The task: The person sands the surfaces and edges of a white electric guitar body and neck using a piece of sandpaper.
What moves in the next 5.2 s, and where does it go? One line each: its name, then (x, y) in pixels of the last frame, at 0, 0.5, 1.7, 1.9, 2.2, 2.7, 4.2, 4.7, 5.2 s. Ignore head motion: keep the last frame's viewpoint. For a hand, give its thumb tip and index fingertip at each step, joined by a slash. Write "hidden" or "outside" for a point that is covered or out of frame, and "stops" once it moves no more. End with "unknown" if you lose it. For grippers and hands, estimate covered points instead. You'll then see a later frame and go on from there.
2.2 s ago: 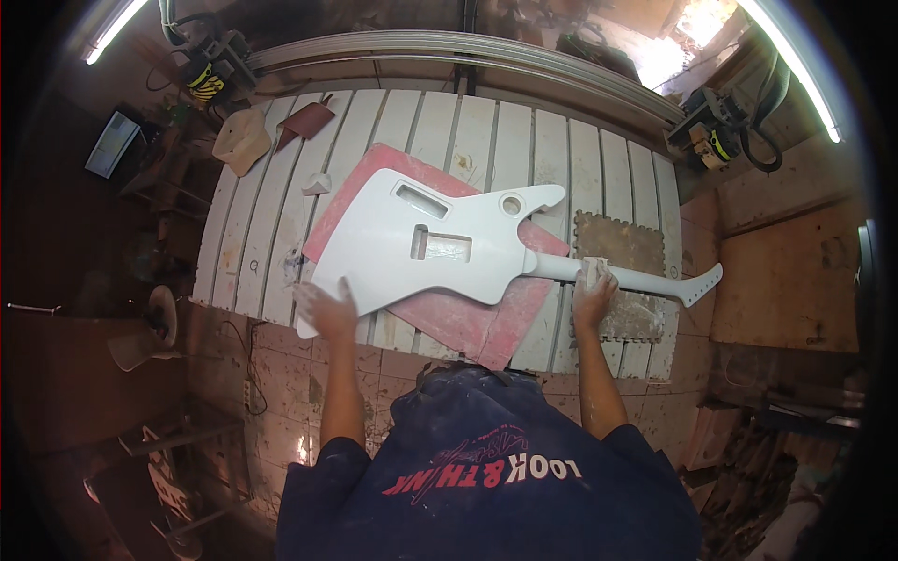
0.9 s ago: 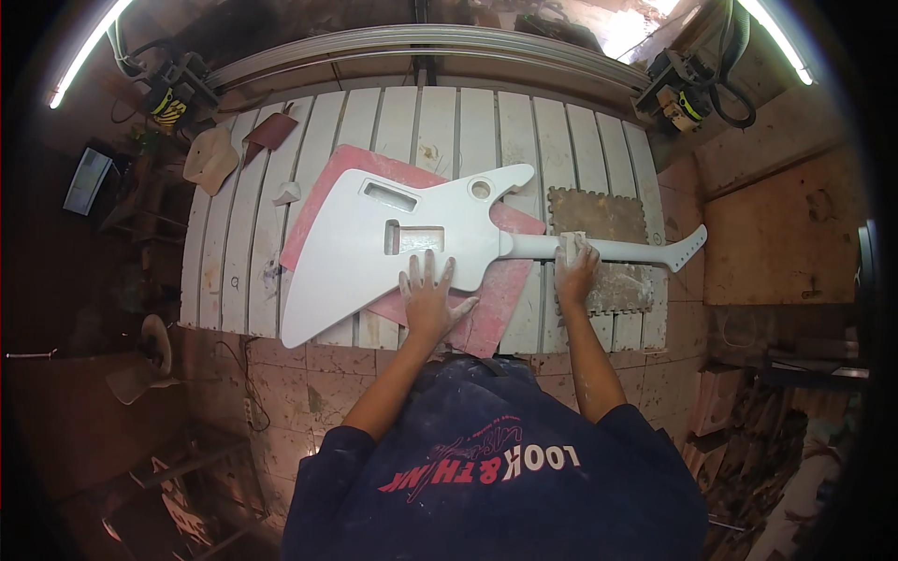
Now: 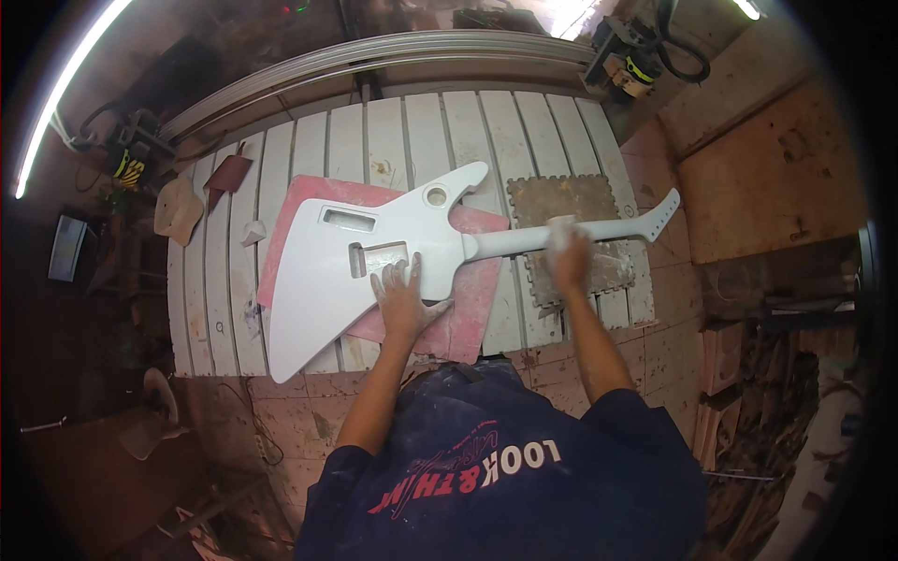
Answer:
white sandpaper block: (561, 229) (489, 246) (479, 239) (479, 242) (477, 241) (558, 275) (613, 302) stops
left hand: (451, 304)/(414, 255) (447, 304)/(413, 251) (450, 303)/(421, 246) (450, 303)/(421, 246) (449, 301)/(420, 245) (458, 265)/(426, 223) (525, 251)/(493, 223) (602, 270)/(580, 223) (541, 251)/(503, 223)
right hand: (538, 242)/(554, 224) (481, 251)/(500, 232) (465, 252)/(471, 230) (463, 252)/(468, 233) (460, 250)/(467, 231) (549, 285)/(559, 270) (603, 302)/(621, 293) stops

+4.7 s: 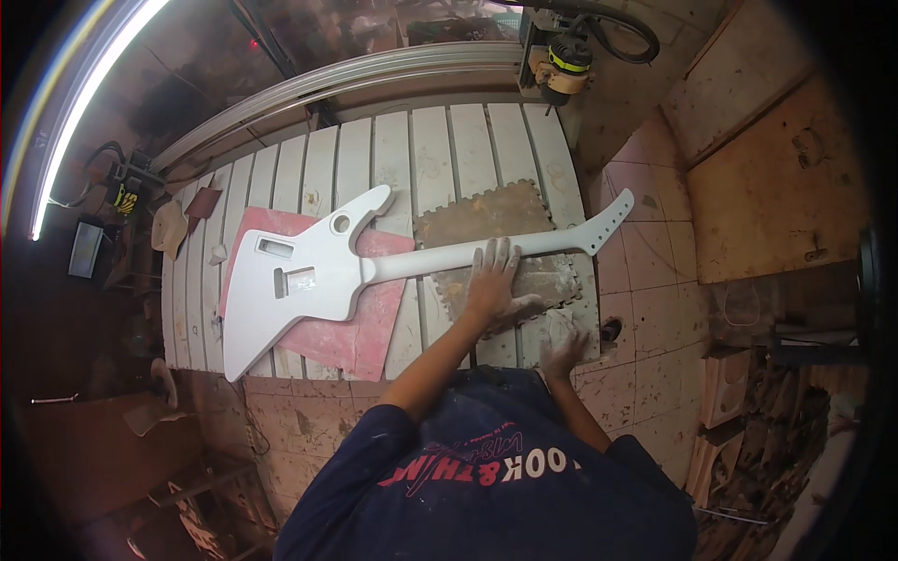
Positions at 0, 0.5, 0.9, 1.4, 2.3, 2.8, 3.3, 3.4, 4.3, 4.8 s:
left hand: (534, 296)/(508, 244) (464, 275)/(425, 245) (483, 279)/(453, 242) (499, 288)/(467, 251) (437, 287)/(389, 259) (442, 280)/(403, 251) (417, 288)/(376, 267) (435, 279)/(390, 259) (408, 310)/(374, 288) (307, 296)/(272, 300)

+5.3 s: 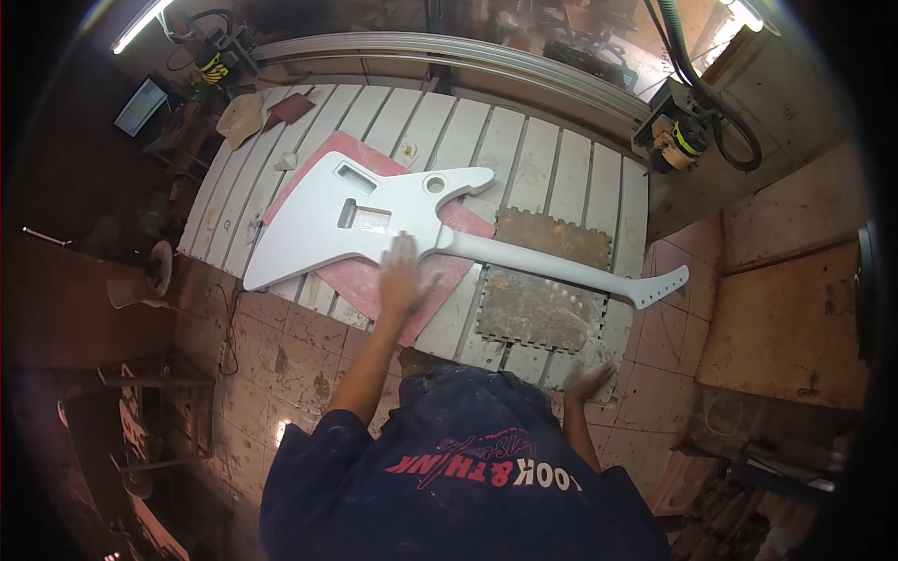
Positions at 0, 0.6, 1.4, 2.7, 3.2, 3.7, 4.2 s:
white sandpaper block: (592, 360) (598, 358) (436, 194) (472, 177) (474, 192) (504, 176) (438, 222)
left hand: (435, 272)/(406, 236) (313, 254)/(275, 255) (359, 214)/(326, 188) unknown
right hand: (579, 357)/(606, 357) (586, 356)/(609, 351) (424, 214)/(429, 200) (445, 192)/(452, 174) (470, 194)/(483, 179) (484, 187)/(497, 172) (434, 225)/(439, 208)

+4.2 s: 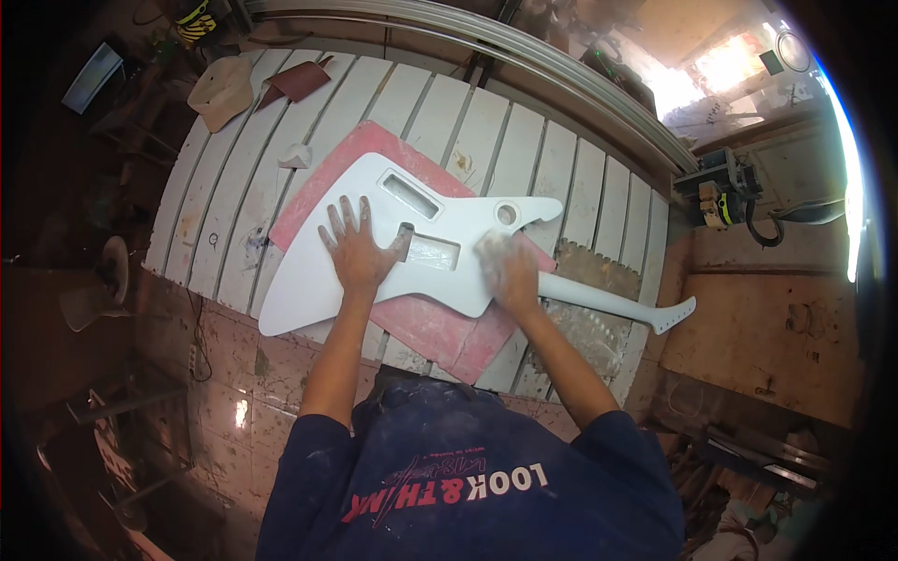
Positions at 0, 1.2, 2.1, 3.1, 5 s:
white sandpaper block: (495, 250) (490, 294) (516, 266) (547, 319) (592, 365)
right hand: (492, 253)/(497, 233) (484, 292)/(491, 274) (491, 273)/(496, 257) (523, 283)/(539, 270) (555, 345)/(575, 346)

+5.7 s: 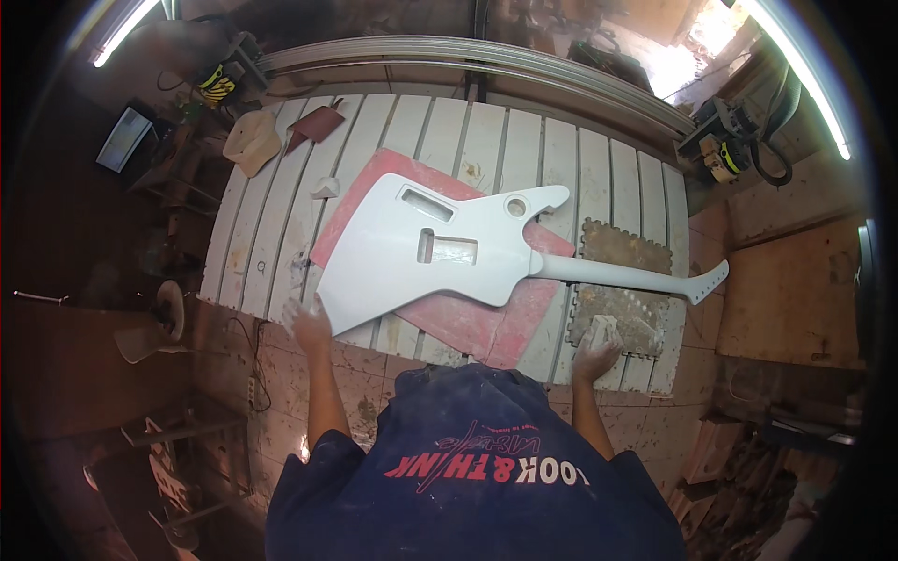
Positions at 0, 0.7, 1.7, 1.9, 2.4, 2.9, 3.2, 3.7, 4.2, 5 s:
white electric guitar: (477, 254) (477, 254) (485, 256) (477, 252) (485, 256) (480, 256) (480, 258) (506, 252) (454, 239) (473, 262)
white sandpaper block: (603, 331) (605, 345) (636, 319) stops
left hand: (325, 294)/(293, 292) (419, 301)/(407, 270) (304, 316)/(304, 317) (306, 307)/(305, 310) (321, 303)/(320, 311) (225, 277)/(232, 278) (174, 228)/(186, 246) (198, 200)/(202, 222) (237, 203)/(191, 213) (441, 282)/(397, 218)
right hand: (593, 330)/(613, 329) (593, 327)/(613, 330) (639, 276)/(639, 282) (624, 254)/(622, 268) (627, 268)/(630, 273) (653, 287)/(653, 290) (645, 293)/(645, 293) (646, 269)/(642, 275) (654, 264)/(650, 272) (656, 272)/(652, 276)

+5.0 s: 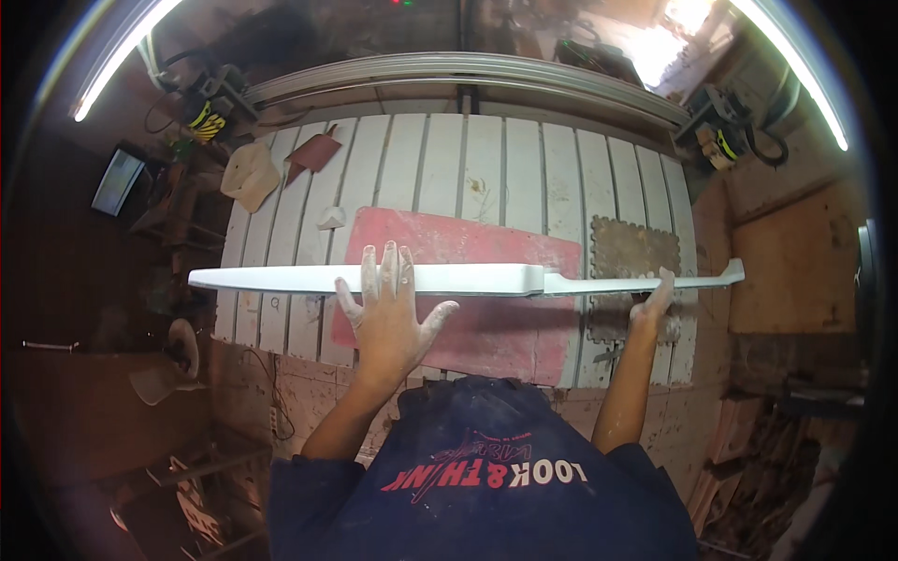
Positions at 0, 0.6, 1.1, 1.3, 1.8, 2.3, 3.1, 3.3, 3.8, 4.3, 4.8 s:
white electric guitar: (484, 279) (476, 287) (484, 288) (480, 288) (491, 269) (496, 266) (500, 269) (497, 268) (500, 267) (499, 267) (498, 260)
left hand: (459, 309)/(406, 250) (548, 340)/(530, 269) (293, 278)/(241, 247) (298, 275)/(242, 251) (497, 290)/(471, 243) (495, 287)/(470, 244) (493, 290)/(466, 249) (492, 286)/(465, 248) (485, 283)/(463, 243) (484, 284)/(460, 243) (490, 276)/(461, 235)
right hand: (664, 267)/(660, 271) (661, 270)/(655, 274) (663, 271)/(659, 277) (659, 268)/(653, 273) (654, 261)/(648, 265) (517, 309)/(548, 260) (532, 296)/(552, 272) (619, 283)/(627, 271) (694, 279)/(716, 258) (732, 265)/(739, 256) (631, 325)/(637, 325)

